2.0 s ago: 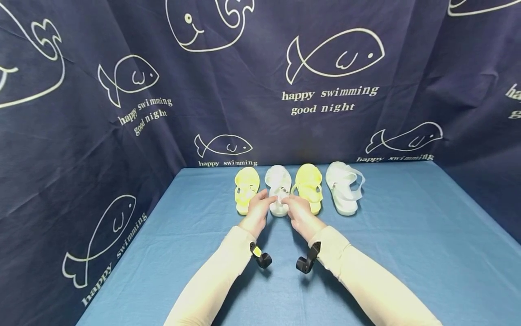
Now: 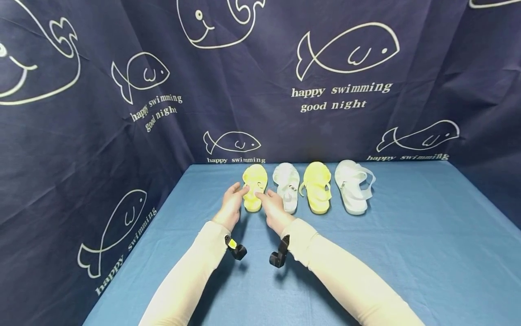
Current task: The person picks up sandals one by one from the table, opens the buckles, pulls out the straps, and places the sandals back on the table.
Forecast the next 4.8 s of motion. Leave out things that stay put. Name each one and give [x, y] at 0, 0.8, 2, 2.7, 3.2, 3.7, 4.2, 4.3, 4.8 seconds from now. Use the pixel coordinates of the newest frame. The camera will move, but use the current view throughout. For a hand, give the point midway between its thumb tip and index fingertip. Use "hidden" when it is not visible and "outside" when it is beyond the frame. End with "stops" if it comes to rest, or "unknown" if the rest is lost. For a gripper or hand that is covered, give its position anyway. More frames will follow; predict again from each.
yellow sandal: [254, 187] [255, 187] [253, 195] [254, 198] [253, 201] [253, 206] [253, 209] [252, 210] [253, 214]
left hand: [248, 185] [252, 191] [249, 201] [249, 205] [248, 210] [248, 214] [247, 217] [247, 219] [248, 223]
right hand: [267, 191] [261, 195] [260, 208] [261, 213] [261, 218] [262, 223] [260, 227] [260, 228] [260, 233]

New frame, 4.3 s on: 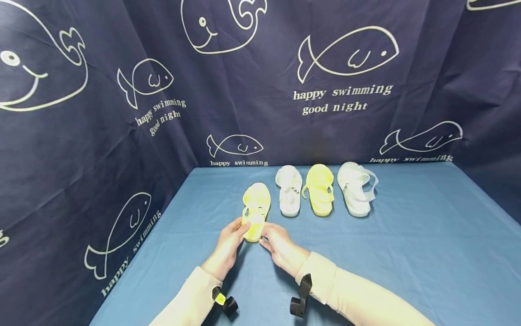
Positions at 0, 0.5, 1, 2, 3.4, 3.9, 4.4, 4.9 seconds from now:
left hand: [251, 221] [251, 225] [250, 230] [251, 211] [268, 220] [269, 222] stops
right hand: [263, 230] [264, 235] [267, 240] [269, 233] stops

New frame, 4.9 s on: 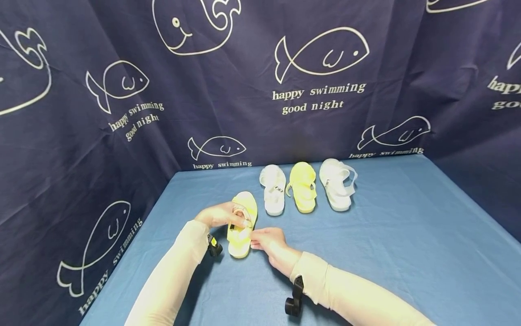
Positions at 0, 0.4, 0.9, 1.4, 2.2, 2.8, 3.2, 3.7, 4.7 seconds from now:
right hand: [254, 236] [254, 234] [254, 232] [254, 239] [254, 236] [254, 237] [255, 231] [261, 224] [264, 223]

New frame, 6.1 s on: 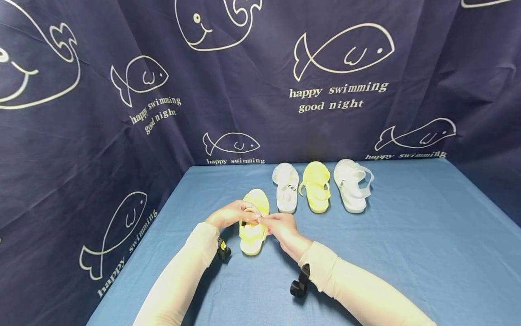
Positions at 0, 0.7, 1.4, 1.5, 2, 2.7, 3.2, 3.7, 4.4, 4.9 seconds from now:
left hand: [265, 218] [267, 219] [261, 217] [261, 217] [260, 216] [257, 213] [253, 210] [249, 210] [245, 202] [248, 197]

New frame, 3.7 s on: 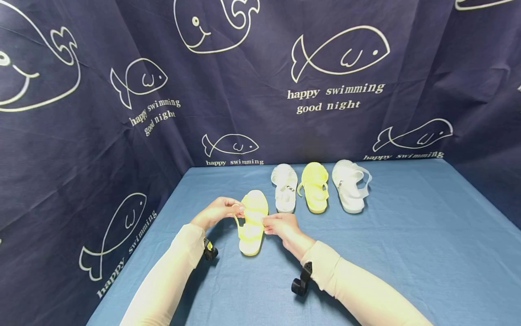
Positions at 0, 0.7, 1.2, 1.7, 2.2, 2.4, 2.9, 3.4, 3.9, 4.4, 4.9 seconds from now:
left hand: [248, 210] [244, 203] [247, 198] [249, 195] [248, 197] [249, 198] [245, 201] [243, 210] [245, 219] [246, 225] [246, 230]
right hand: [267, 222] [268, 222] [267, 222] [267, 222] [267, 222] [265, 222] [265, 221] [266, 221] [264, 224] [259, 231] [257, 235]

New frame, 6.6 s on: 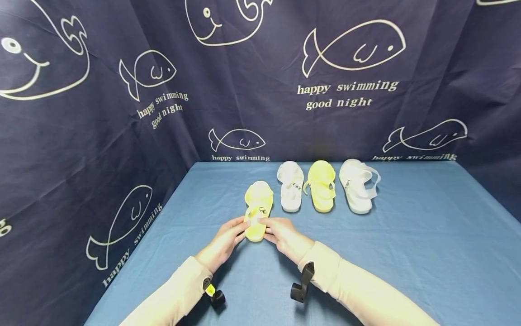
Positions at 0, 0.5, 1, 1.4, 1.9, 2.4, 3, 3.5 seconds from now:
yellow sandal: [258, 211] [258, 206] [258, 204] [259, 201] [258, 199] [259, 195] [260, 190] [261, 187]
left hand: [254, 220] [256, 215] [256, 213] [256, 209] [257, 206] [258, 203] [259, 196] [260, 192]
right hand: [263, 221] [264, 215] [265, 211] [264, 209] [264, 205] [265, 201] [264, 194] [267, 191]

